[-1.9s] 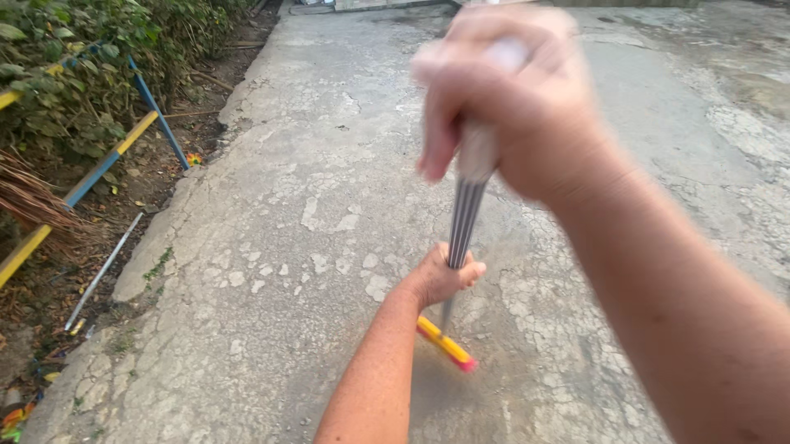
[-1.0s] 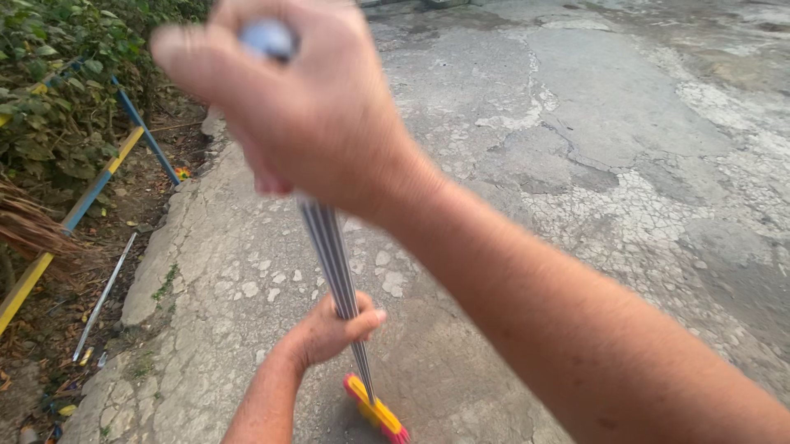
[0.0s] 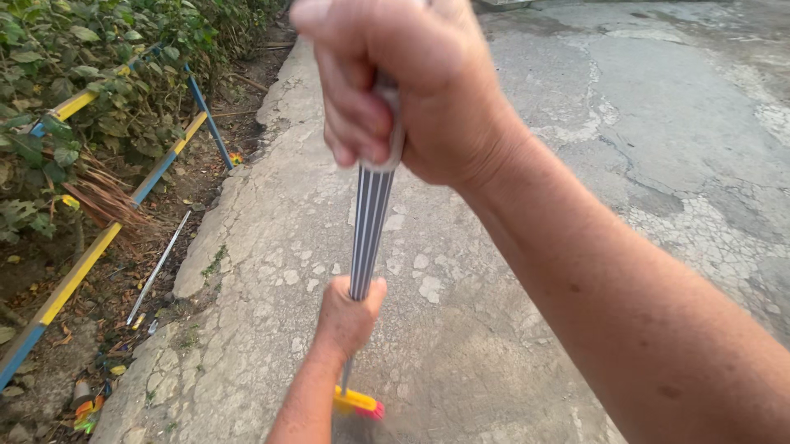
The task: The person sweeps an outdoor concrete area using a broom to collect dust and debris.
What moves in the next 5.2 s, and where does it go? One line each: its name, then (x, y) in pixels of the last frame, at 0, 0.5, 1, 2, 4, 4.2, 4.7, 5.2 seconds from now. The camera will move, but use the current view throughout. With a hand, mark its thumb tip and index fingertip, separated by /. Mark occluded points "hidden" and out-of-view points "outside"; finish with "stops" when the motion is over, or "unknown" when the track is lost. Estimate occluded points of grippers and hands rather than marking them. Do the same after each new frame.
broom with striped handle and yellow-pink head: (362, 277) (274, 298) (298, 287) (227, 291) (291, 163) (271, 178) (242, 220) (281, 199)
left hand: (379, 286)/(370, 311) (296, 276)/(279, 265) (326, 284)/(334, 308) (249, 296)/(248, 312) (331, 191)/(323, 203) (310, 198)/(306, 210) (287, 237)/(283, 255) (331, 218)/(319, 234)
right hand: (333, 24)/(388, 89) (204, 280)/(227, 286) (191, 160)/(246, 174) (165, 182)/(198, 202) outside/(259, 2) (202, 75)/(218, 98) (167, 102)/(187, 119) (178, 84)/(201, 105)

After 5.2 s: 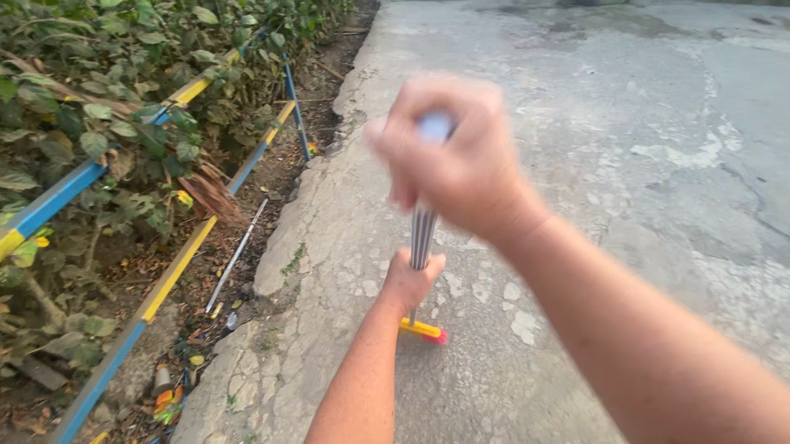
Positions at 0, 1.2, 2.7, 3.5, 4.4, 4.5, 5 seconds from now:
broom with striped handle and yellow-pink head: (420, 254) outside outside outside outside outside outside
left hand: (440, 260)/(426, 279) outside (516, 420)/(496, 443) (390, 434)/outside (267, 430)/outside (263, 407)/(246, 431) (244, 422)/(232, 442)
right hand: (375, 128)/(398, 158) (598, 340)/(620, 395) (436, 347)/(467, 425) (332, 249)/(363, 300) outside outside outside

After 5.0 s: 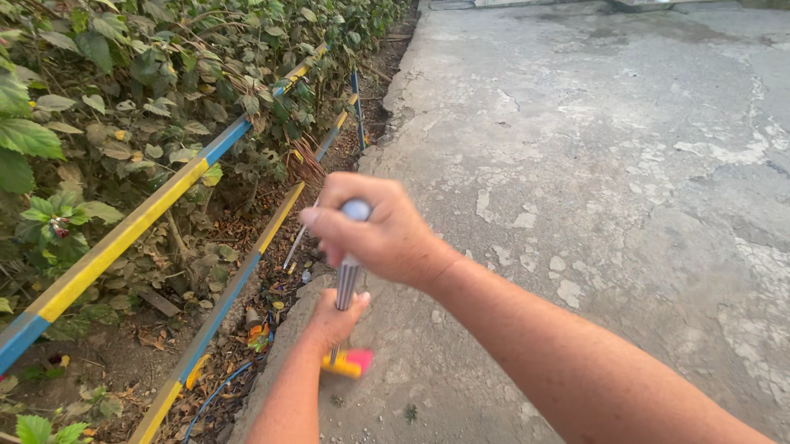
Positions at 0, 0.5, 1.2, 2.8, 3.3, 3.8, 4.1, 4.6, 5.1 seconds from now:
broom with striped handle and yellow-pink head: (344, 294) (445, 265) (411, 304) (491, 181) (516, 189) (518, 126) (488, 154) (475, 152) (463, 135)
left hand: (367, 299)/(358, 313) (474, 282)/(455, 292) (430, 338)/(407, 343) (493, 195)/(483, 212) (518, 206)/(506, 227) (525, 146)/(512, 165) (499, 176)/(492, 185) (484, 182)/(475, 196) (470, 141)/(464, 156)
right hand: (308, 217)/(328, 233) (369, 87)/(404, 135) (396, 115)/(418, 147) (490, 67)/(504, 98) (527, 42)/(546, 73) outside/(554, 10) (475, 80)/(489, 96) (474, 48)/(487, 64) unknown

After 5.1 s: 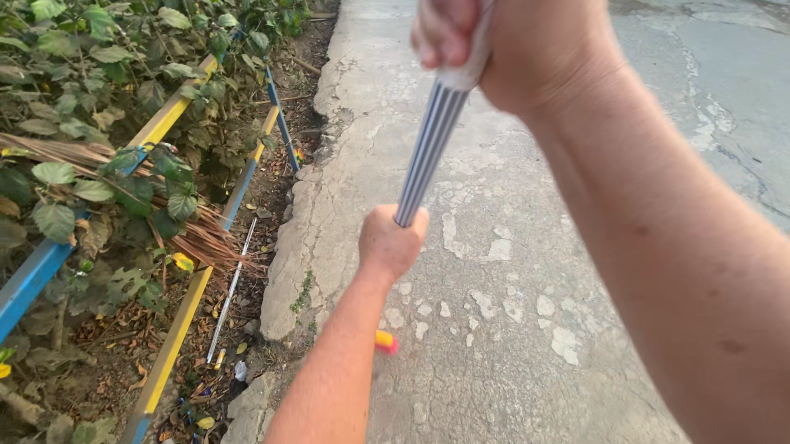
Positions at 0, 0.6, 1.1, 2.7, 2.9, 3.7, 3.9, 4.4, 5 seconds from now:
broom with striped handle and yellow-pink head: (409, 210) (347, 260) (381, 237) (445, 203) (414, 207) (357, 215) (320, 260) (289, 247) (278, 257)
left hand: (421, 218)/(415, 245) (371, 258)/(366, 271) (395, 240)/(388, 264) (456, 218)/(442, 231) (439, 235)/(416, 240) (378, 231)/(365, 247) (348, 259)/(336, 278) (317, 246)/(307, 268) (307, 255)/(299, 278)

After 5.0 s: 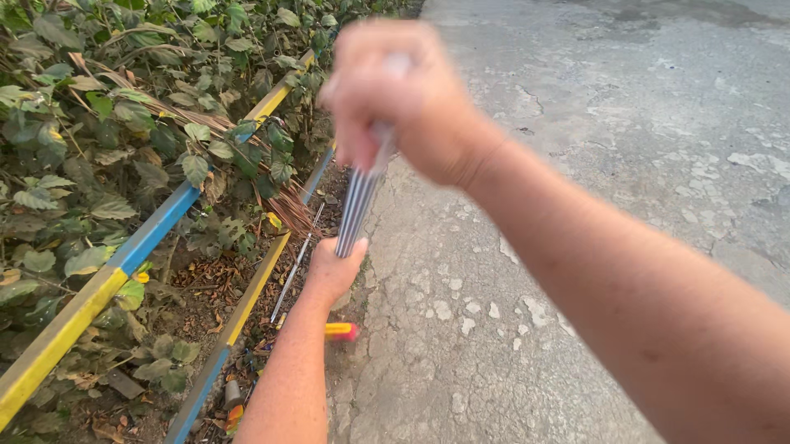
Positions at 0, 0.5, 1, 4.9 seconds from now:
broom with striped handle and yellow-pink head: (347, 241) (340, 242) (311, 306) (296, 348)
left hand: (364, 245)/(355, 265) (360, 247)/(347, 270) (335, 297)/(330, 317) (348, 314)/(337, 346)
right hand: (344, 93)/(373, 122) (326, 42)/(362, 94) (240, 244)/(286, 256) (158, 63)/(233, 180)

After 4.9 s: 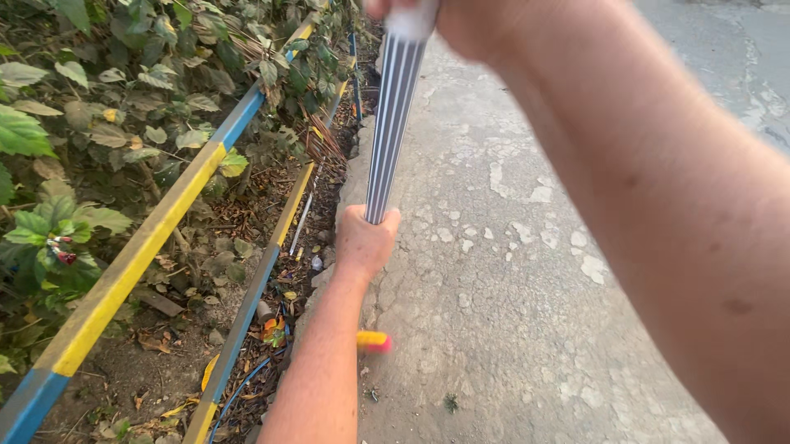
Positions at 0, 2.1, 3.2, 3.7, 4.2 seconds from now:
broom with striped handle and yellow-pink head: (377, 205) outside (592, 382) outside (419, 398)
left hand: (393, 212)/(385, 238) (730, 344)/(715, 364) (566, 353)/(547, 375) (500, 433)/outside (424, 345)/(409, 365)
right hand: outside/(400, 10) outside outside outside (619, 250)/(613, 384)

